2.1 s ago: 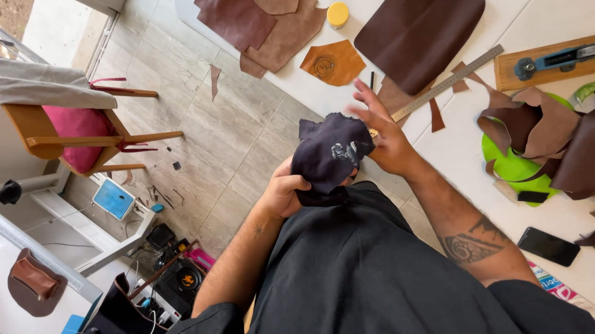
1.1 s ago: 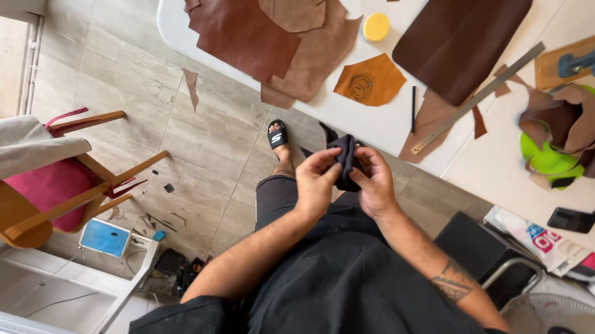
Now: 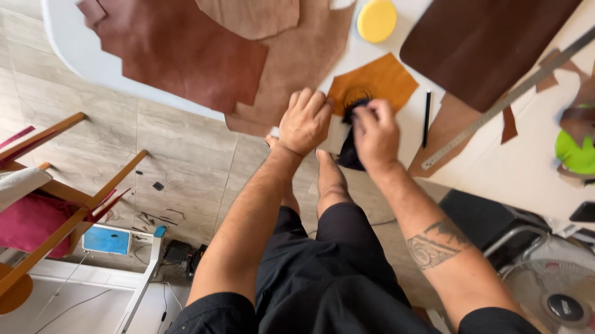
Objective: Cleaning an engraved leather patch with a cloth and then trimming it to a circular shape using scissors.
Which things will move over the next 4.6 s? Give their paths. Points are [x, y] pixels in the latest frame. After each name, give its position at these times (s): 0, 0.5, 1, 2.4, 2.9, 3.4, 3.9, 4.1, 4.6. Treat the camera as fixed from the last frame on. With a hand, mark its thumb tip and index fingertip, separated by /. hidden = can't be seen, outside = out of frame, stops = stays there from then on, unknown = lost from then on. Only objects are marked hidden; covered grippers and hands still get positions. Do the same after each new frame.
dark navy cloth: [351, 137] [358, 135] [356, 134] [372, 136] [385, 145] [352, 120] [350, 120] [344, 124] [362, 132]
left hand: [332, 102]/[326, 108] [330, 101]/[335, 92] [336, 102]/[337, 89] [345, 134]/[344, 132] [373, 148]/[372, 150] [334, 122]/[332, 110] [328, 121]/[332, 111] [329, 121]/[333, 109] [336, 123]/[336, 104]
right hand: [358, 108]/[358, 104] [363, 109]/[365, 102] [361, 103]/[363, 97] [397, 124]/[388, 128] [387, 126]/[387, 126] [352, 109]/[357, 104] [352, 89]/[352, 85] [348, 99]/[348, 97] [364, 100]/[364, 100]

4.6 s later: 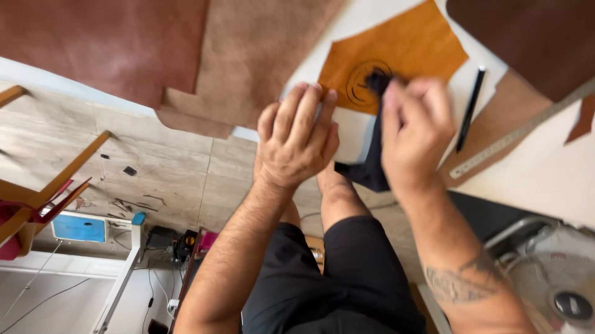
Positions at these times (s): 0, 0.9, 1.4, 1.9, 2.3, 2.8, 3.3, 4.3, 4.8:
dark navy cloth: [375, 139] [380, 131] [365, 126] [382, 162] [407, 169] [416, 166] [395, 170] [374, 127] [348, 129]
left hand: [334, 125]/[335, 92] [325, 128]/[332, 93] [325, 130]/[332, 96] [375, 182]/[370, 161] [384, 179]/[389, 171] [353, 174]/[361, 170] [355, 174]/[367, 186] [345, 133]/[343, 128] [323, 101]/[323, 106]
right hand: [382, 87]/[382, 86] [385, 75]/[386, 83] [376, 61]/[378, 64] [392, 167]/[392, 145] [420, 168]/[427, 147] [425, 162]/[423, 141] [410, 174]/[417, 152] [381, 96]/[379, 89] [361, 92]/[356, 81]

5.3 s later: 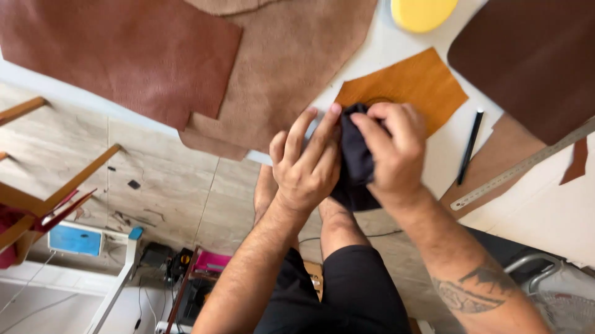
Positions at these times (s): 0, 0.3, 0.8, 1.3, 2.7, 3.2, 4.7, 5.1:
dark navy cloth: [355, 156] [356, 143] [378, 158] [406, 216] [373, 117] [378, 135] outside outside
orange engraved leather patch: [407, 91] [407, 91] [407, 91] [407, 91] [407, 91] [407, 91] [391, 286] [282, 268]
left hand: [337, 132]/[339, 126] [335, 130]/[337, 128] [339, 131]/[340, 126] [374, 229]/[377, 189] [349, 162]/[345, 135] [339, 156]/[339, 129] [345, 285]/[331, 236] [260, 272]/[277, 249]
right hand: [373, 101]/[374, 102] [361, 102]/[364, 102] [391, 122]/[394, 123] [424, 205]/[428, 190] [368, 117]/[379, 98] [375, 97]/[386, 89] [584, 243]/outside [432, 248]/[454, 231]

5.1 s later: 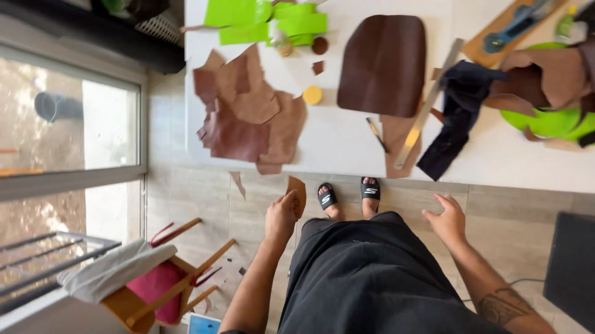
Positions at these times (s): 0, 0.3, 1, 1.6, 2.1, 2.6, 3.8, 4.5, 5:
orange engraved leather patch: [296, 195] [275, 209] [325, 183] [420, 139] [368, 186] outside outside outside outside
left hand: [292, 211]/[295, 192] [274, 222]/[277, 221] [313, 192]/[317, 189] [386, 157]/[388, 150] [368, 195]/[360, 181] outside/[375, 333] outside outside outside
right hand: [423, 213]/[433, 197] [424, 205]/[422, 193] [453, 251]/[452, 241] [498, 219]/[503, 209] [472, 159]/[472, 155] [388, 183]/[378, 184] [354, 294]/[354, 286] [266, 294]/[269, 288] outside

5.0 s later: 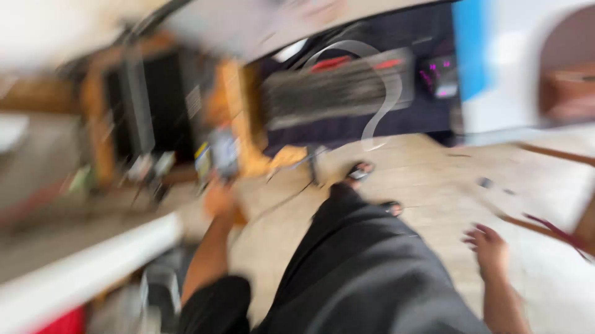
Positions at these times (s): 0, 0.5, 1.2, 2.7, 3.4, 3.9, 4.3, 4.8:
orange engraved leather patch: [238, 215] [351, 273] outside outside outside outside outside outside
left hand: [228, 186]/[212, 174] [307, 155]/[307, 145] outside outside outside outside outside outside
right hand: [473, 233]/[472, 226] [454, 265]/[456, 261] outside outside outside outside outside outside

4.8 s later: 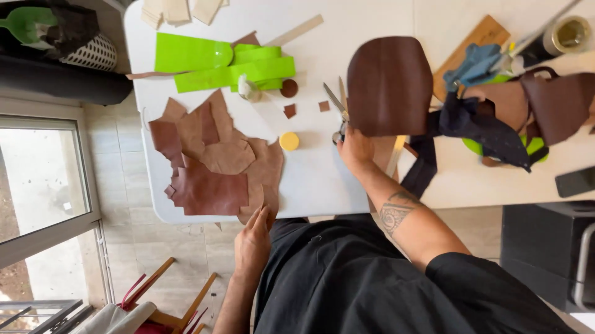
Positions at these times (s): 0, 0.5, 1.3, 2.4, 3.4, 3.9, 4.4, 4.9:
orange engraved leather patch: [268, 213] [245, 199] [242, 206] [279, 264] outside outside outside outside
metal scissors: [343, 113] [343, 113] [341, 113] [325, 248] outside outside outside outside
left hand: [264, 223]/[269, 206] [237, 221]/[244, 202] [240, 216]/[236, 201] [277, 275]/[244, 254] outside outside outside outside
right hand: [340, 141]/[348, 129] [363, 134]/[374, 125] [337, 137]/[356, 113] [357, 274]/[325, 240] outside outside outside outside

